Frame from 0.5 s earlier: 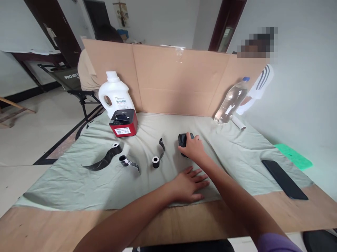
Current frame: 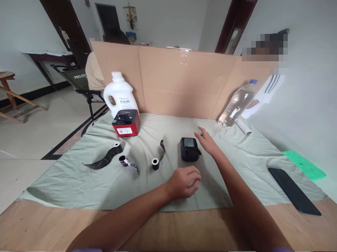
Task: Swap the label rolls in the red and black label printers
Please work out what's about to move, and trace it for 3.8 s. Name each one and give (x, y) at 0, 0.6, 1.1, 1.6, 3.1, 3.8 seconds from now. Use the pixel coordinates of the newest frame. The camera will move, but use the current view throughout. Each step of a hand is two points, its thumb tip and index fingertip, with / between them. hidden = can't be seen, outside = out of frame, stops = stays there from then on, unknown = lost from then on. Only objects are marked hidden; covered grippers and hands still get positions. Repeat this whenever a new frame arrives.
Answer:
left hand: (197, 182)/(201, 181) (183, 154)/(181, 143) (179, 159)/(181, 145) (172, 159)/(181, 147) stops
right hand: (193, 133)/(196, 129) (196, 135)/(189, 135) (195, 136)/(188, 137) (195, 135)/(189, 132) (193, 135)/(191, 129) (194, 134)/(191, 129)

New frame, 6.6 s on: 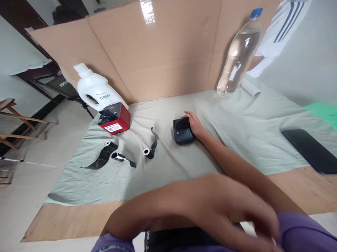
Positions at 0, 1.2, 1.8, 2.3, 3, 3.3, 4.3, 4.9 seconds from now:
small black label printer: (183, 132) (183, 132) (181, 131) (181, 131) (176, 132) stops
black label roll with matte tail: hidden (181, 124) (181, 124) (181, 123) (182, 125) (184, 125) (165, 115) (159, 117)
left hand: (268, 216)/(254, 210) (152, 112)/(159, 113) (157, 110)/(164, 111) (162, 112)/(170, 114) (200, 140)/(183, 148) (227, 185)/(205, 176) (168, 121)/(170, 113) (164, 124)/(171, 118)
right hand: (187, 114)/(183, 113) (189, 113)/(182, 112) (186, 116)/(182, 112) (185, 112)/(187, 115) (187, 114)/(189, 118) (185, 125)/(184, 125) (169, 117)/(173, 117) (164, 119)/(168, 115)

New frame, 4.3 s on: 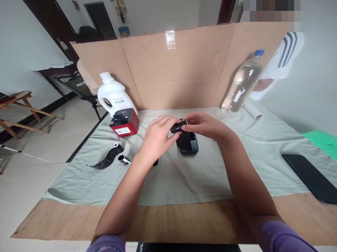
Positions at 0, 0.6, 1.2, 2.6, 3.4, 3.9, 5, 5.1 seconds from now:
small black label printer: (188, 145) (188, 145) (188, 145) (188, 145) (188, 145) (188, 145) (187, 136) (186, 135)
black label roll with matte tail: (179, 127) (175, 127) (171, 128) (138, 138) (136, 140) stops
black label roll with glossy tail: (156, 162) (156, 162) (156, 162) (156, 162) (164, 131) (182, 133) (186, 137) (185, 137)
left hand: (180, 132)/(183, 125) (176, 135)/(183, 129) (176, 134)/(180, 122) (136, 143)/(138, 137) (164, 133)/(162, 131) (181, 129)/(179, 127) (189, 154)/(191, 141) (189, 154)/(192, 144)
right hand: (182, 129)/(185, 129) (177, 129)/(180, 127) (174, 129)/(177, 129) (158, 143)/(158, 141) (165, 128)/(171, 127) (185, 133)/(181, 132) (190, 127)/(188, 126) (191, 123)/(188, 120)

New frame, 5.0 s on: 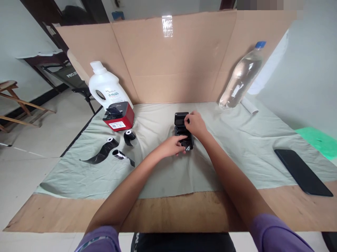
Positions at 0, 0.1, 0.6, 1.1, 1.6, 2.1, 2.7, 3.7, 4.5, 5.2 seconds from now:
small black label printer: (183, 131) (182, 131) (183, 137) (184, 138) (181, 132) (240, 114) (242, 117) stops
red and black label printer: (119, 117) (119, 117) (119, 117) (119, 117) (119, 117) (119, 117) (119, 117) (122, 109) (183, 131) (182, 131)
left hand: (185, 149)/(187, 137) (184, 149)/(188, 139) (184, 154)/(190, 152) (180, 163)/(184, 165) (200, 172)/(205, 171) (211, 193)/(218, 176) (211, 185)/(217, 175) (111, 110)/(114, 106) (171, 131)/(171, 119) (169, 130)/(168, 118)
right hand: (187, 122)/(184, 122) (188, 118)/(185, 115) (188, 130)/(185, 130) (186, 132)/(185, 124) (177, 138)/(184, 123) (234, 117)/(247, 109) (214, 115)/(231, 96) unknown

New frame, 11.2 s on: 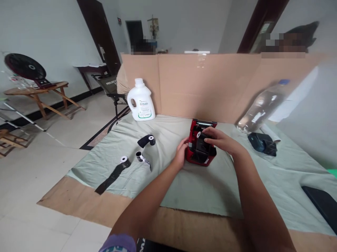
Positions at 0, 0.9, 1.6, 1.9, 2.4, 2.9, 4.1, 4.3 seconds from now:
red and black label printer: (201, 147) (202, 147) (202, 147) (201, 147) (201, 146) (201, 146) (175, 121) (158, 115)
black label roll with curved tail: (203, 138) (201, 147) (204, 151) hidden hidden hidden hidden hidden
left hand: (189, 144)/(189, 137) (189, 149)/(194, 141) (196, 156)/(204, 155) (195, 154)/(192, 137) (195, 154)/(193, 138) (197, 155)/(191, 136) (170, 122)/(169, 112) (150, 108)/(154, 105)
right hand: (204, 140)/(201, 135) (205, 136)/(205, 140) (214, 140)/(213, 137) (212, 145)/(211, 136) (213, 145)/(211, 137) (215, 141)/(208, 136) (172, 134)/(179, 113) (155, 124)/(163, 108)

